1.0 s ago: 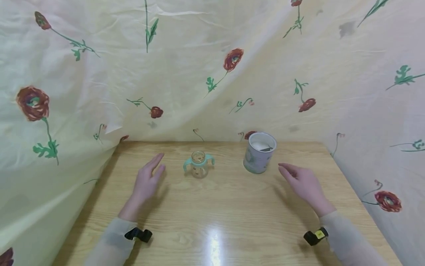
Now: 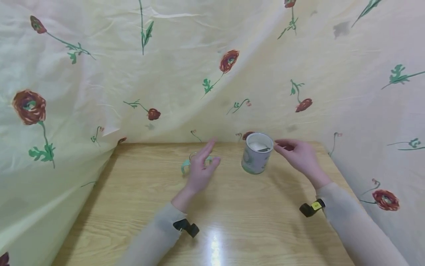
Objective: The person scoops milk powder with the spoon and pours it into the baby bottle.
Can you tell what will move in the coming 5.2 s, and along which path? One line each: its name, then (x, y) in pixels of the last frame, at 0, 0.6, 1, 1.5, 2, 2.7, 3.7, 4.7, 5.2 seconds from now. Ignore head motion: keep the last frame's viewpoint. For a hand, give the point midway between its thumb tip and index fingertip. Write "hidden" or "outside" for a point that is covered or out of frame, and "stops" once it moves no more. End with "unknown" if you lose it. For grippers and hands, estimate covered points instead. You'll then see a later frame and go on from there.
left hand: (225, 148) (261, 143) (266, 143) (269, 145) stops
right hand: (282, 144) (273, 148) (274, 150) (277, 150) (271, 145) (264, 145) (272, 141) (267, 146) (274, 145)

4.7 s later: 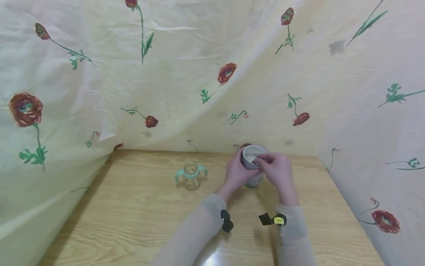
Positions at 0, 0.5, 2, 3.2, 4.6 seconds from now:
small metal measuring spoon: (255, 162) (257, 160) (265, 158) stops
right hand: (263, 157) (269, 156) (282, 159) stops

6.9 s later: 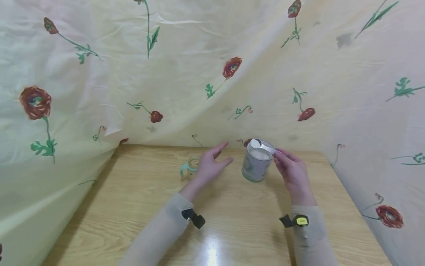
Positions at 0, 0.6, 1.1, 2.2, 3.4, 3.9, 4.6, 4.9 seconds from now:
small metal measuring spoon: (264, 147) (246, 150) (216, 154) (205, 162) stops
left hand: (237, 150) (202, 156) (198, 163) (203, 165) stops
right hand: (282, 151) (265, 153) (235, 157) (218, 163) stops

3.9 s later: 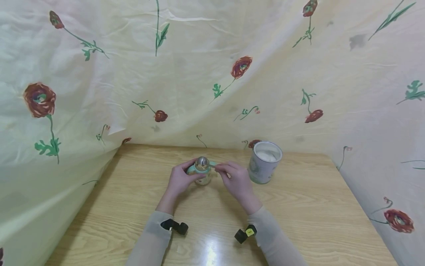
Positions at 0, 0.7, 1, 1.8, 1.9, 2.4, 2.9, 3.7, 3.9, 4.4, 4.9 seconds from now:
small metal measuring spoon: (211, 165) (211, 165) (212, 164) (214, 161) (215, 161) (238, 149) (269, 149) (276, 155) (274, 156) (273, 156) (270, 159)
left hand: (209, 167) (209, 167) (209, 167) (208, 165) (208, 164) (212, 154) (247, 161) (269, 155) (270, 155) stops
right hand: (223, 169) (224, 168) (224, 167) (229, 162) (230, 161) (256, 152) (287, 151) (287, 154) (286, 156) (282, 157) (279, 157)

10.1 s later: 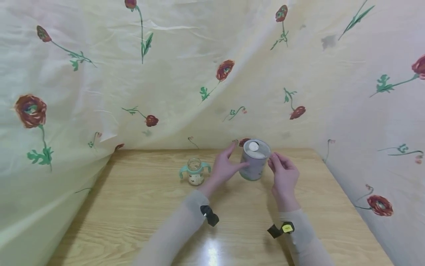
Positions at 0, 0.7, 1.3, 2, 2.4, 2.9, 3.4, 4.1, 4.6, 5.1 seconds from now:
small metal measuring spoon: (262, 150) (250, 152) (229, 153) (207, 158) (205, 159) (204, 161) (202, 164) stops
left hand: (250, 152) (221, 158) (202, 160) (197, 164) (198, 166) stops
right hand: (279, 153) (268, 154) (247, 155) (225, 159) (223, 160) (220, 162) (216, 165) (213, 168) stops

